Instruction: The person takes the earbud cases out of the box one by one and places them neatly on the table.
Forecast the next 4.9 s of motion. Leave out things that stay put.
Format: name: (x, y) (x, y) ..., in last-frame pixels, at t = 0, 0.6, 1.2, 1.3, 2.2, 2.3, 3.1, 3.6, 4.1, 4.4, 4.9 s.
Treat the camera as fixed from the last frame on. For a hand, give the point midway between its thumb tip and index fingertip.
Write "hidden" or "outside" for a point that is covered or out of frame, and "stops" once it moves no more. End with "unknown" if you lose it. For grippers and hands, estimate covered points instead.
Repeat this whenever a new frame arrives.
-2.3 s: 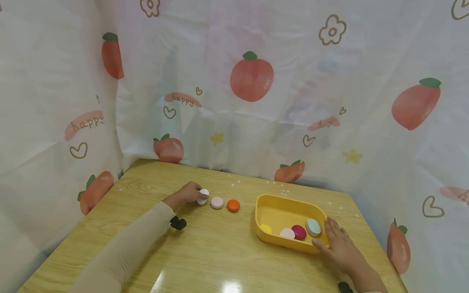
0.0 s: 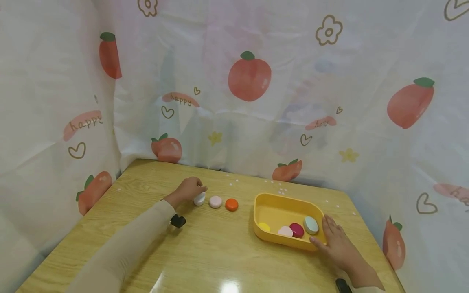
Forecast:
left hand: (214, 187) (240, 188) (263, 192) (265, 192) (283, 207) (284, 209) (287, 225) (285, 225) stops

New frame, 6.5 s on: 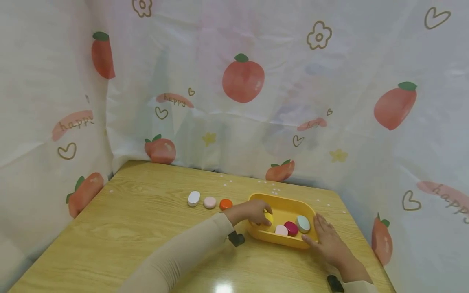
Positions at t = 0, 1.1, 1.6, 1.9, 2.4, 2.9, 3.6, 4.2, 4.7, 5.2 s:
yellow round earbud case: (268, 218) (242, 202) (224, 197) (213, 196) (198, 192) (187, 194) (179, 197) stops
left hand: (279, 219) (254, 202) (235, 196) (225, 195) (210, 191) (199, 192) (191, 195) stops

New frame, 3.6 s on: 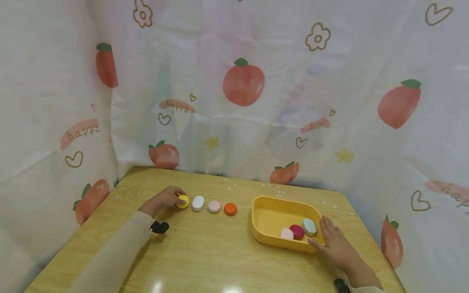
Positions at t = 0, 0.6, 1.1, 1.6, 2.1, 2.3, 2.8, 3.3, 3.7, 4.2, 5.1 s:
left hand: (195, 199) (194, 199) (194, 198) (193, 198) (193, 196) (193, 196) (201, 185) (226, 186) (241, 188) (258, 195) (276, 202)

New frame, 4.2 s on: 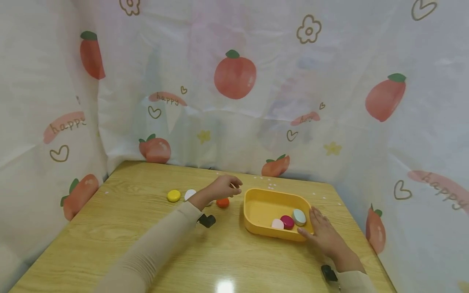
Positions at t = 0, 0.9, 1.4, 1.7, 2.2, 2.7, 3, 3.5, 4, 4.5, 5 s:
left hand: (250, 188) (268, 195) (275, 201) (278, 204) (283, 212) (286, 218) (290, 222) (291, 224) (290, 223) (289, 222) (286, 220)

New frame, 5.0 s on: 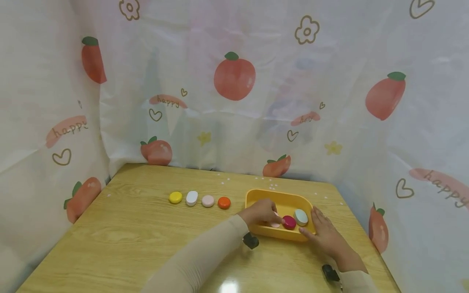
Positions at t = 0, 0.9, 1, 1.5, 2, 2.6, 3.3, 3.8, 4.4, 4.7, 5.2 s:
pale pink oval earbud case: (276, 221) (269, 209) (268, 209) (257, 204) (245, 201) (233, 207) (223, 215) (221, 220) stops
left hand: (287, 220) (282, 207) (281, 206) (272, 201) (261, 199) (246, 204) (237, 211) (235, 215) stops

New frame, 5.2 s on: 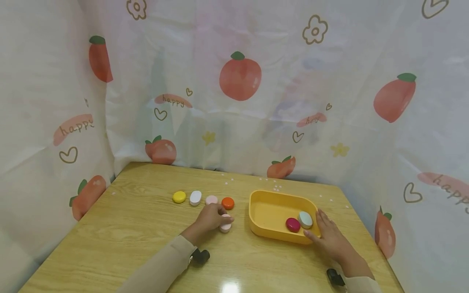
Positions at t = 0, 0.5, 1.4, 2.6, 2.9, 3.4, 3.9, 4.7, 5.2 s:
left hand: (238, 218) (237, 215) (253, 201) (292, 214) (294, 216) (295, 217) (301, 219) (301, 224) (301, 217)

